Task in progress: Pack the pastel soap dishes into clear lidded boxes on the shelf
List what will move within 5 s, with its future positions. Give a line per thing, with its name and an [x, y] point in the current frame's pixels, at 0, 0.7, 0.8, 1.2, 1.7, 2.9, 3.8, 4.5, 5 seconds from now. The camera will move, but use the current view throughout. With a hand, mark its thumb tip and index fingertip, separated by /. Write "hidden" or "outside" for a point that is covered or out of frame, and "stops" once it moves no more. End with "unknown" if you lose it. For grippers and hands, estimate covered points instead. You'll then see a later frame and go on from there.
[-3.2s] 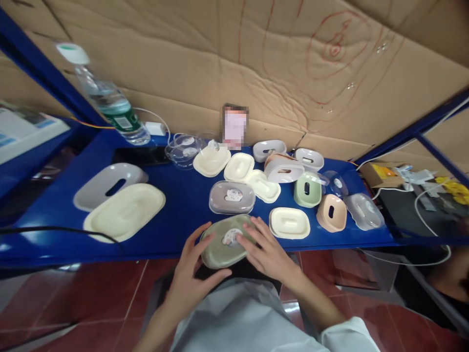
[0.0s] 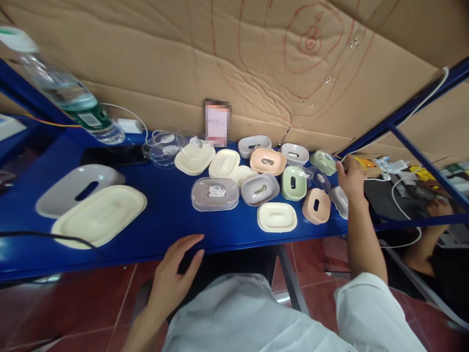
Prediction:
cream soap dish base: [277, 217] [226, 238] [221, 239] [238, 234] [222, 231] hidden hidden hidden hidden
gray slotted soap dish: [260, 190] [259, 190] [260, 195] [277, 210] [256, 217] [220, 241] [229, 237] [237, 238] [239, 240]
left hand: [200, 252]/[202, 239] [213, 262]/[223, 251] [209, 264]/[215, 251] [230, 255]/[234, 240] [212, 250]/[215, 244] [211, 255]/[210, 239] [216, 255]/[220, 233] [229, 257]/[223, 224] [229, 252]/[225, 223]
right hand: [339, 163]/[344, 157] [264, 206]/[259, 202] [268, 209]/[267, 211] [289, 198]/[286, 201] [257, 232]/[260, 209] [269, 204]/[269, 188] [310, 166]/[306, 159] [242, 261]/[235, 243] [244, 251]/[238, 236]

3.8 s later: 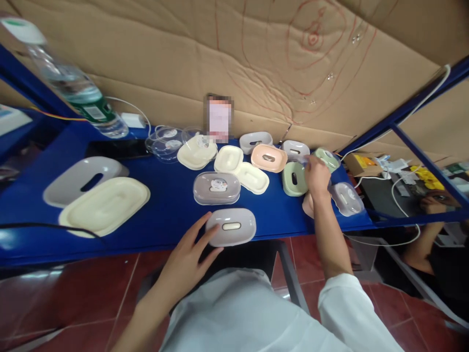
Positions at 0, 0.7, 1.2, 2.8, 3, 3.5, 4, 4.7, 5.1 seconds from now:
gray slotted soap dish: [231, 227] [243, 230] [243, 223] [341, 173] stops
clear lid with sticker: hidden [246, 227] [246, 220] [342, 171] [345, 174] stops
green slotted soap dish: [295, 179] [295, 179] [295, 179] [295, 179] [295, 179] [281, 199] [294, 204] [286, 210] [227, 218]
cream soap dish base: [253, 177] [253, 177] [253, 177] [253, 177] [253, 177] [253, 177] [253, 189] [239, 210] hidden
left hand: [218, 246]/[222, 225] [230, 248]/[225, 216] [230, 244]/[226, 215] [221, 235]/[227, 229] [221, 235]/[228, 229] [224, 240]/[233, 232] [226, 235]/[232, 222] [228, 233]/[238, 222] [215, 242]/[221, 227]
right hand: [311, 162]/[307, 155] [242, 252]/[236, 235] [245, 244]/[239, 229] [342, 169]/[344, 170] [305, 195]/[307, 183] [281, 217]/[284, 205] [250, 211]/[244, 194] [286, 226]/[283, 213] [235, 238]/[221, 227]

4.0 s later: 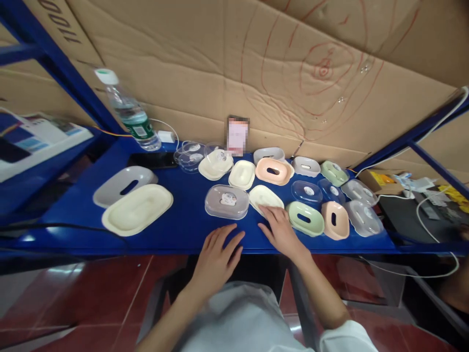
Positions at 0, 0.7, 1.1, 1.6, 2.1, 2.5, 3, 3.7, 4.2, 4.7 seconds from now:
green slotted soap dish: [306, 218] [297, 225] [239, 228] [244, 232] [246, 232] [241, 221] [245, 218] [260, 224] [301, 209] [307, 192]
cream soap dish base: [265, 200] [249, 222] hidden hidden hidden hidden hidden hidden hidden hidden
clear lid with sticker: [307, 192] [307, 192] [307, 192] [300, 205] [262, 230] [241, 218] [245, 214] [262, 221] [303, 207] [308, 191]
left hand: [236, 245]/[244, 232] [239, 243]/[249, 233] [226, 250]/[233, 236] [231, 249]/[234, 242] [235, 249]/[230, 229] [233, 239]/[232, 213] [231, 231]/[236, 213] [232, 230]/[234, 212] [218, 216]/[222, 215] [213, 204]/[213, 187]
right hand: [261, 222]/[256, 205] [296, 241]/[293, 228] [246, 248]/[233, 236] [289, 218]/[299, 202] [267, 243]/[271, 222] [245, 242]/[241, 222] [247, 242]/[251, 220] [269, 242]/[264, 224] [300, 223]/[305, 207] [247, 203]/[242, 185]

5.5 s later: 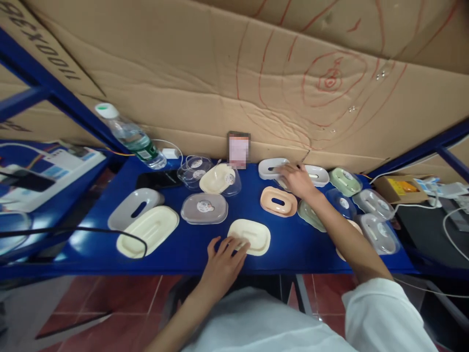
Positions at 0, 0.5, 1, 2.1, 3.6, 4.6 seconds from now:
cream soap dish base: [249, 237] [239, 243] hidden hidden hidden hidden
gray slotted soap dish: [273, 168] [254, 230] [242, 230] [241, 229] [254, 241] [258, 234]
clear lid with sticker: [229, 181] [229, 181] [229, 181] [236, 179] [256, 241] [259, 233]
left hand: [241, 252]/[248, 244] [238, 252]/[246, 240] [232, 249]/[239, 237] [231, 249]/[239, 239] [243, 258]/[241, 231] [248, 248]/[254, 228]
right hand: [282, 177]/[275, 172] [263, 253]/[254, 247] [251, 246]/[245, 240] [221, 187]/[233, 173] [258, 267]/[254, 237] [261, 262]/[265, 233]

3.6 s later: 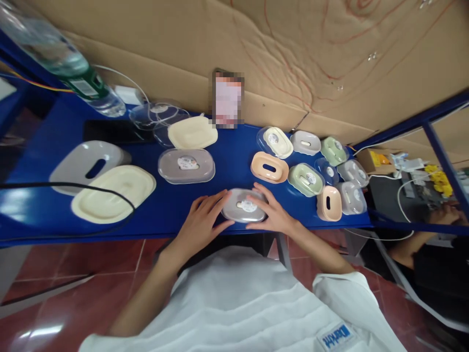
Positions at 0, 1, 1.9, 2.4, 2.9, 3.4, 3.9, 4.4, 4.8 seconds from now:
gray slotted soap dish: [244, 205] [247, 199] [235, 180] [231, 163] stops
clear lid with sticker: [246, 204] [249, 198] [237, 179] [232, 162] stops
peach slotted soap dish: [270, 167] [270, 167] [270, 167] [273, 201] [236, 214] [243, 212] [231, 213] [243, 202] [236, 202]
cream soap dish base: [278, 142] [278, 142] [278, 142] [278, 142] [278, 142] [278, 142] [258, 203] hidden hidden
clear lid with sticker: [273, 141] [273, 141] [273, 141] [273, 141] [273, 141] [257, 151] stops
left hand: [232, 221]/[231, 195] [238, 212]/[244, 193] [226, 209]/[219, 185] [250, 216]/[253, 192] [223, 228]/[232, 218] [228, 226]/[235, 221] [213, 227]/[220, 224] [236, 223]/[240, 215] [226, 221]/[234, 215]
right hand: [247, 228]/[244, 201] [249, 223]/[256, 197] [240, 203]/[246, 178] [289, 205]/[283, 206] [272, 160]/[271, 149] [279, 156]/[279, 149] [272, 221]/[264, 215] [252, 221]/[248, 206] [263, 189]/[259, 174]

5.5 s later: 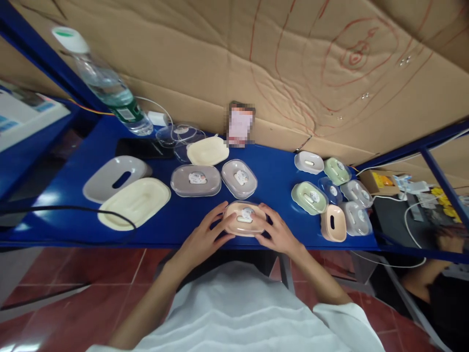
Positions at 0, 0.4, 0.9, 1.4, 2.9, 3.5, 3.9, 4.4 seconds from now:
peach slotted soap dish: [245, 219] [243, 219] [252, 214] [280, 178] [288, 171] stops
clear lid with sticker: [245, 216] [244, 217] [253, 212] [281, 176] [289, 169] stops
gray soap box with clear lid: [196, 181] [196, 181] [196, 181] [199, 180] [257, 160] stops
cream soap dish base: [207, 151] [207, 151] [207, 151] [207, 151] [238, 203] [220, 214] hidden hidden
cream soap dish base: [135, 203] [135, 203] [135, 203] [135, 203] [179, 201] [187, 185] stops
gray slotted soap dish: [117, 178] [117, 178] [117, 178] [117, 178] [117, 178] [128, 189] [219, 205] [222, 206]
left hand: [230, 234]/[235, 216] [230, 234]/[236, 221] [239, 231]/[245, 219] [205, 200]/[209, 184] [185, 221]/[188, 212] [145, 209]/[144, 194] [206, 226]/[222, 219] [216, 223]/[223, 213]
right hand: [257, 235]/[251, 219] [255, 236]/[248, 222] [262, 233]/[258, 217] [265, 198]/[263, 179] [238, 230]/[230, 214] [220, 238]/[210, 226] [243, 229]/[241, 216] [258, 222]/[258, 204]

